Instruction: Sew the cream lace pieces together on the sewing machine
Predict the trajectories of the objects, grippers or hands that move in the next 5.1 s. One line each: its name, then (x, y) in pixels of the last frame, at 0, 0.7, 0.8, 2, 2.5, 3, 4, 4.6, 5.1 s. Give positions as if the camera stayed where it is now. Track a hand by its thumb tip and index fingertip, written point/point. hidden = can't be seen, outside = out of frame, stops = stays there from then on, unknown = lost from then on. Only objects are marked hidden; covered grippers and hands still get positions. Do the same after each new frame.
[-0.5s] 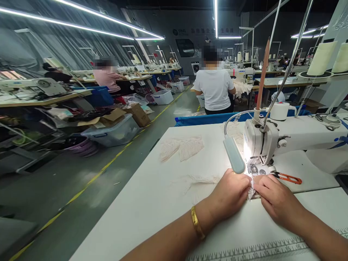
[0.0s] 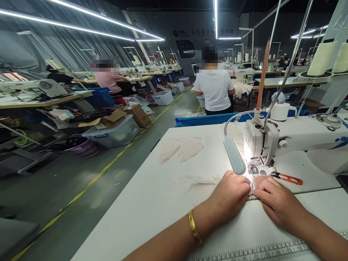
cream lace piece: (251, 186) (251, 185) (251, 184) (251, 178) (251, 178) (249, 175) (225, 160) stops
cream lace piece: (200, 184) (200, 184) (200, 184) (200, 184) (200, 184) (200, 184) (199, 196) (205, 226) (234, 223)
left hand: (247, 188)/(246, 199) (247, 191)/(247, 199) (247, 189)/(248, 198) (248, 183)/(251, 190) (248, 186)/(251, 192) (246, 183)/(250, 188) (210, 168)/(217, 163) (212, 209)/(214, 203) (254, 204)/(244, 195)
right hand: (265, 197)/(253, 198) (265, 197)/(253, 198) (265, 197)/(253, 198) (266, 192)/(256, 196) (265, 190)/(256, 193) (263, 185)/(251, 184) (273, 184)/(270, 181) (225, 205)/(221, 196) (246, 197)/(248, 192)

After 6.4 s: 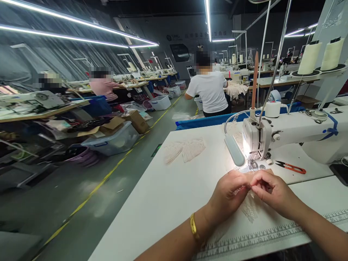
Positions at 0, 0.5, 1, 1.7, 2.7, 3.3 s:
left hand: (250, 186)/(253, 192) (247, 185)/(249, 191) (247, 185)/(252, 188) (249, 186)/(249, 189) (249, 186)/(245, 191) (251, 182)/(245, 188)
right hand: (252, 187)/(254, 191) (255, 185)/(260, 193) (253, 183)/(250, 186) (254, 184)/(256, 191) (258, 181)/(255, 185) (252, 184)/(253, 189)

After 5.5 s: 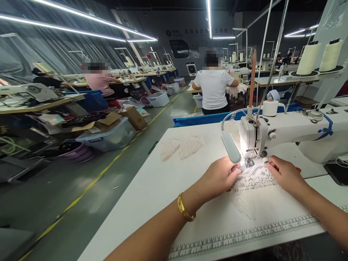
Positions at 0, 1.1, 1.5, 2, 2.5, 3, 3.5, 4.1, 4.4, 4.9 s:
cream lace piece: (250, 186) (244, 197) (243, 197) (242, 197) (243, 199) (241, 201) (242, 202) (245, 202) (247, 202) (248, 192)
left hand: (240, 172)/(236, 178) (236, 177)/(247, 181) (236, 178)/(247, 181) (238, 179)/(249, 182) (242, 182)/(248, 180) (234, 178)/(236, 177) (236, 182)/(241, 179) (237, 181)/(236, 189) (238, 184)/(237, 192) (249, 181)/(245, 178)
right hand: (268, 165)/(272, 172) (254, 211)/(255, 218) (253, 210)/(254, 216) (254, 203)/(256, 213) (253, 211)/(255, 220) (252, 189)/(245, 187) (251, 185)/(244, 183) (255, 185)/(248, 182) (259, 197)/(250, 195) (256, 183)/(249, 183)

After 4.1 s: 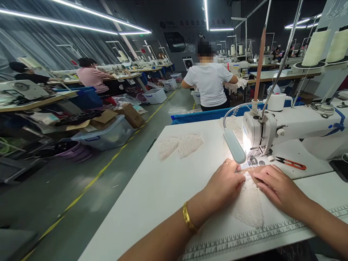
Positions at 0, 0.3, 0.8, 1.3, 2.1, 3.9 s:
cream lace piece: (249, 201) (251, 201) (252, 190) (251, 186) (251, 182) (252, 175)
left hand: (240, 179)/(239, 188) (241, 182)/(239, 191) (252, 179)/(247, 176) (250, 178)/(247, 173) (246, 176)/(247, 179) (249, 176)/(249, 185)
right hand: (259, 183)/(252, 181) (263, 196)/(254, 194) (260, 181)/(253, 181) (260, 179)/(255, 184) (260, 180)/(255, 184) (261, 184)/(254, 187)

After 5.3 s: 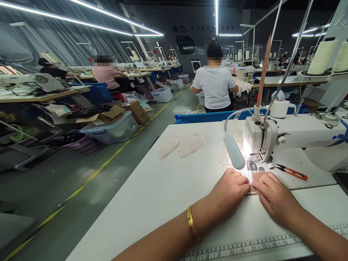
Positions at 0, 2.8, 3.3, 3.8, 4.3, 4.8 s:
cream lace piece: (250, 178) outside outside outside (254, 207) (252, 202)
right hand: (261, 189)/(252, 191) outside outside (343, 211)/(344, 216) (256, 182)/(256, 181) (257, 177)/(256, 177)

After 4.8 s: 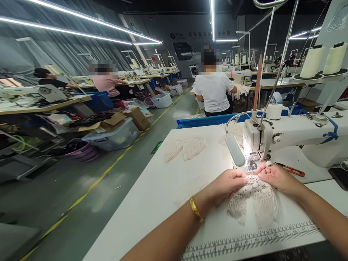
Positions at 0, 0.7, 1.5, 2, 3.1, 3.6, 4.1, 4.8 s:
orange thread snips: (292, 170) (292, 170) (292, 170) (286, 168) (263, 177) stops
right hand: (257, 174)/(256, 175) (258, 174)/(257, 174) (257, 175)/(255, 175) (287, 170)/(287, 172) (253, 185)/(258, 188) (256, 182)/(256, 185) (257, 182)/(256, 184) (253, 184)/(255, 184)

